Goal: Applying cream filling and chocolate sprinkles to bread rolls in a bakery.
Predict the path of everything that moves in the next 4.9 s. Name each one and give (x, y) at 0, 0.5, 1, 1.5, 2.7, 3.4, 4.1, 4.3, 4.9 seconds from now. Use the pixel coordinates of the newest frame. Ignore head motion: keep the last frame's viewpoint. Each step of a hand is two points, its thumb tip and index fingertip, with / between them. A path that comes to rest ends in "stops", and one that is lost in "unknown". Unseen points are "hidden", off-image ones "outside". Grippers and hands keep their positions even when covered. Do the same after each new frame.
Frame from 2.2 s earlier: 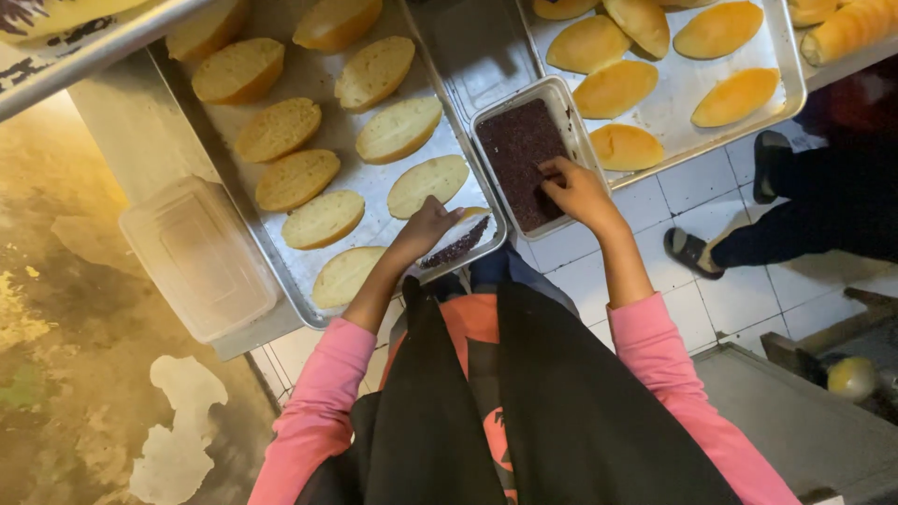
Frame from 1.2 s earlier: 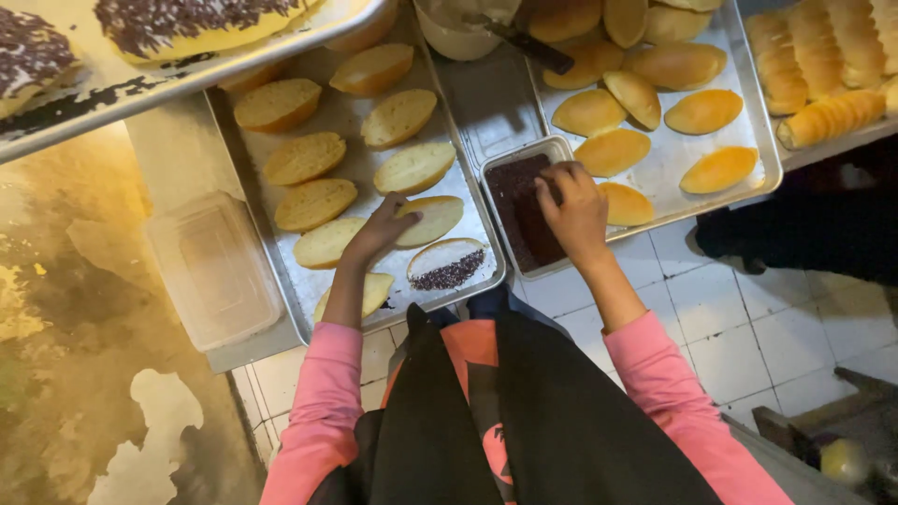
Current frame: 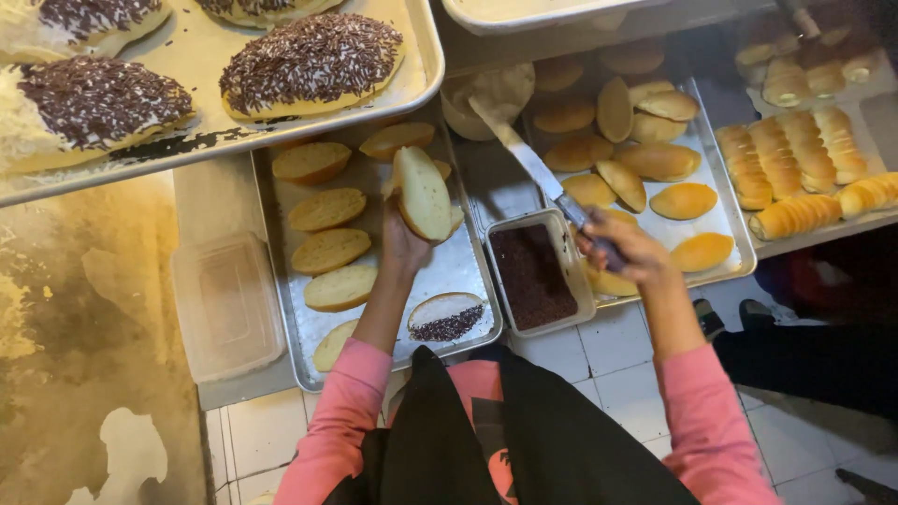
oval bread roll half: (422, 194) (463, 187) (457, 201) (443, 208) (410, 199) (432, 205) (409, 198) (415, 199) (440, 203)
metal spreading spatula with dark handle: (547, 182) (515, 237) (547, 239) (536, 260) (495, 264) (490, 250) (495, 277) (501, 286) (490, 259)
left hand: (390, 192)/(414, 175) (430, 184)/(458, 168) (422, 189)/(456, 180) (411, 196)/(444, 188) (388, 205)/(399, 182) (401, 207)/(428, 187) (384, 204)/(400, 182) (387, 202)/(405, 181) (411, 206)/(432, 187)
right hand: (587, 226)/(579, 219) (550, 296)/(548, 263) (601, 293)/(592, 266) (606, 289)/(589, 263) (545, 322)/(541, 290) (532, 299)/(527, 270) (540, 330)/(536, 301) (548, 340)/(540, 316) (519, 308)/(519, 278)

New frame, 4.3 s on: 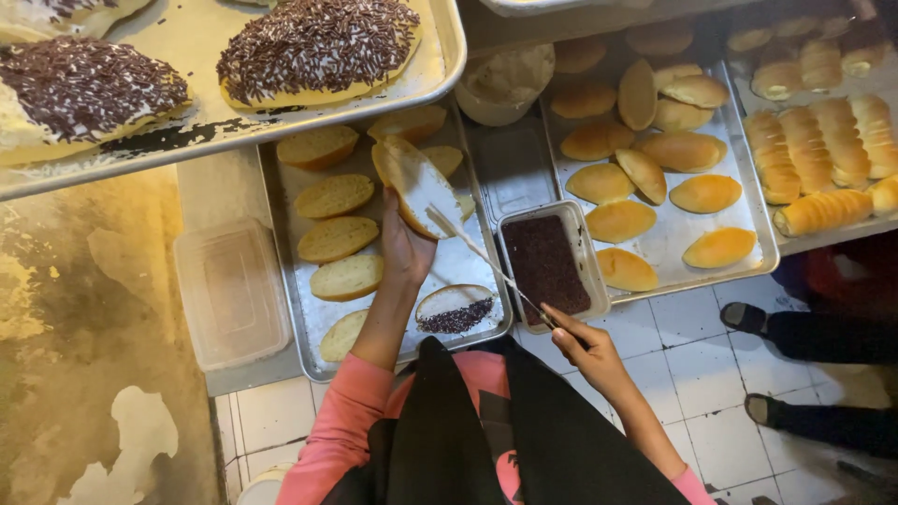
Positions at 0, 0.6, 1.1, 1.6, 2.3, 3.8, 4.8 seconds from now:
oval bread roll half: (417, 188) (443, 192) (448, 195) (432, 199) (410, 185) (440, 219) (498, 219)
metal spreading spatula with dark handle: (505, 278) (495, 251) (508, 246) (504, 275) (509, 287) (521, 99) (521, 99)
left hand: (388, 191)/(406, 169) (413, 196)/(435, 175) (411, 193)/(423, 163) (396, 194)/(427, 173) (375, 180)/(404, 163) (415, 217)/(436, 205) (472, 212)/(494, 202)
right hand: (553, 333)/(545, 309) (524, 302)/(525, 271) (537, 299)/(537, 268) (554, 322)/(549, 294) (557, 335)/(555, 307) (517, 260)/(527, 239) (515, 271)/(530, 251)

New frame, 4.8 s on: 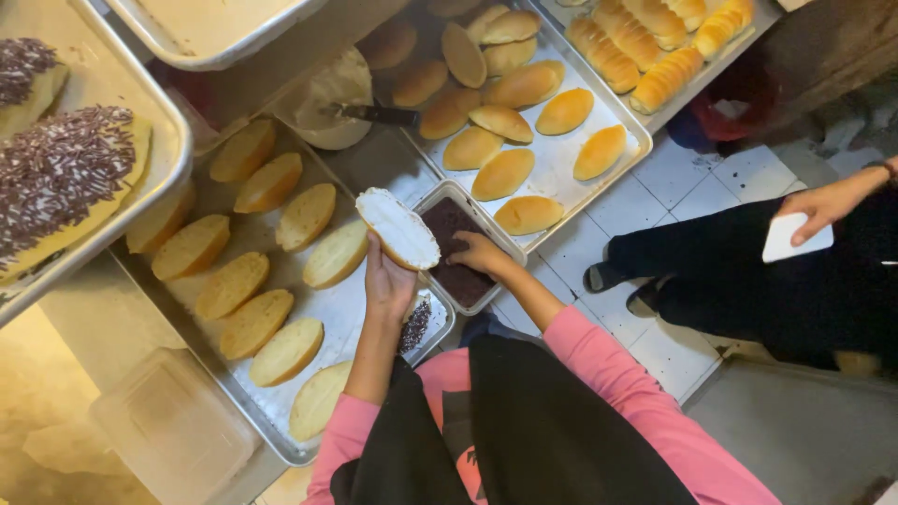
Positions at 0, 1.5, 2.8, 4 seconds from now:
oval bread roll half: (397, 229) (430, 239) stops
left hand: (368, 235)/(386, 215) (427, 238)/(417, 221) (436, 244)/(418, 227) (428, 243)/(412, 228)
right hand: (448, 263)/(455, 238) (437, 223)/(440, 218) (441, 223)/(441, 204) (457, 249)/(454, 226)

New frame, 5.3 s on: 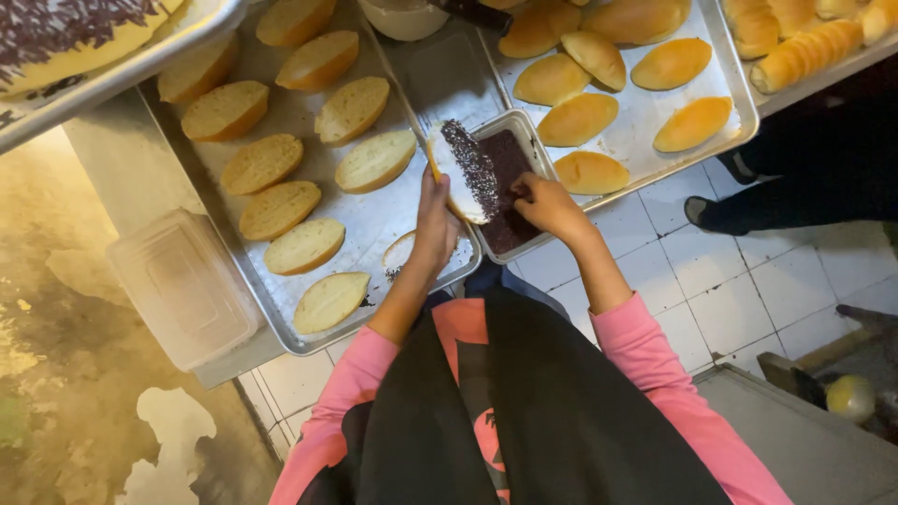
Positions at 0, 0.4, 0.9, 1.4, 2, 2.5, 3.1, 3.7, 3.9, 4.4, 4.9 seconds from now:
oval bread roll half: (463, 171) (383, 188) (394, 212) (385, 230) stops
oval bread roll half: (376, 161) (376, 161) (376, 161) (376, 161) (314, 161) (247, 224) (364, 187) (421, 112) (433, 108) (431, 125) (386, 161)
metal spreading spatula with dark handle: (466, 8) (466, 8) (466, 8) (466, 8) outside (414, 8) (471, 41) (518, 154) (511, 157) (571, 156) (537, 172)
left hand: (447, 176)/(442, 150) (376, 166)/(384, 163) (416, 184)/(405, 184) (365, 147)/(345, 138) (310, 159)/(318, 146) (296, 228)/(300, 179) (355, 175)/(343, 146) (376, 109)/(371, 75) (381, 104)/(373, 68) (375, 124)/(386, 94) (341, 157)/(358, 123)
right hand: (518, 202)/(515, 187) (518, 208)/(519, 188) (518, 208)/(519, 189) (510, 195)/(515, 193) (450, 29)/outside (459, 30)/(461, 7) (520, 84)/(524, 67) (541, 193)/(532, 159) (542, 208)/(530, 171) (610, 195)/(590, 160) (599, 198)/(573, 172)

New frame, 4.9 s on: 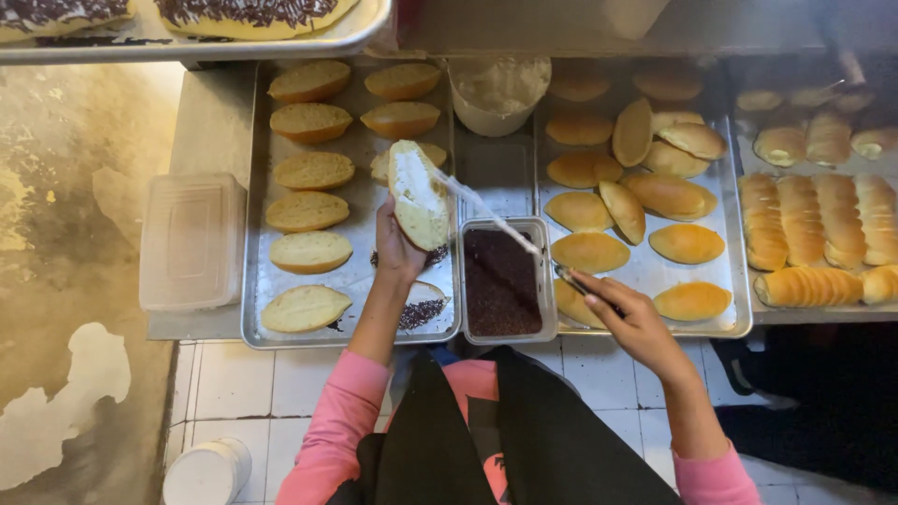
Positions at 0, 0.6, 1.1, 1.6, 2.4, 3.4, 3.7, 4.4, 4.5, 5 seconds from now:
oval bread roll half: (418, 195) (364, 243) (397, 227) (437, 203) (447, 203) (441, 206) (433, 207) (424, 201) (428, 202) (402, 195)
metal spreading spatula with dark handle: (526, 244) (497, 129) (515, 146) (516, 241) (536, 234) (526, 241) (537, 244) (530, 279) (535, 269) (542, 276)
left hand: (389, 197)/(414, 178) (346, 245)/(365, 221) (378, 226)/(395, 204) (404, 198)/(432, 180) (413, 193)/(444, 181) (414, 198)/(432, 172) (404, 202)/(422, 179) (384, 190)/(418, 174) (389, 190)/(425, 174) (366, 188)/(395, 170)
right hand: (584, 306)/(569, 277) (523, 154)/(520, 140) (565, 178)/(553, 175) (559, 300)/(554, 265) (595, 295)/(584, 258) (584, 298)/(574, 261) (594, 305)/(584, 270) (613, 330)/(590, 298) (605, 319)/(585, 287) (616, 323)/(595, 292)

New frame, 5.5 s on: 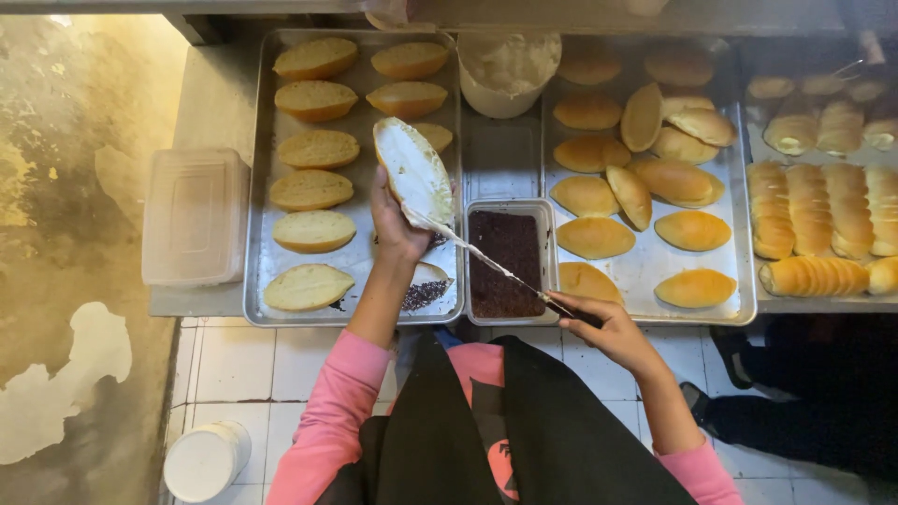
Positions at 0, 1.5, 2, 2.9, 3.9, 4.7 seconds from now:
metal spreading spatula with dark handle: (505, 272) (484, 240) (490, 225) (473, 249) (495, 205) (476, 241)
left hand: (378, 169)/(406, 147) (392, 173)/(411, 150) (397, 172)/(416, 150) (362, 170)/(401, 141) (387, 163)/(405, 138) (385, 169)/(417, 146)
right hand: (562, 323)/(553, 291) (532, 305)/(526, 269) (524, 288)/(521, 257) (512, 304)/(509, 271) (523, 293)/(526, 259) (511, 301)/(512, 268)

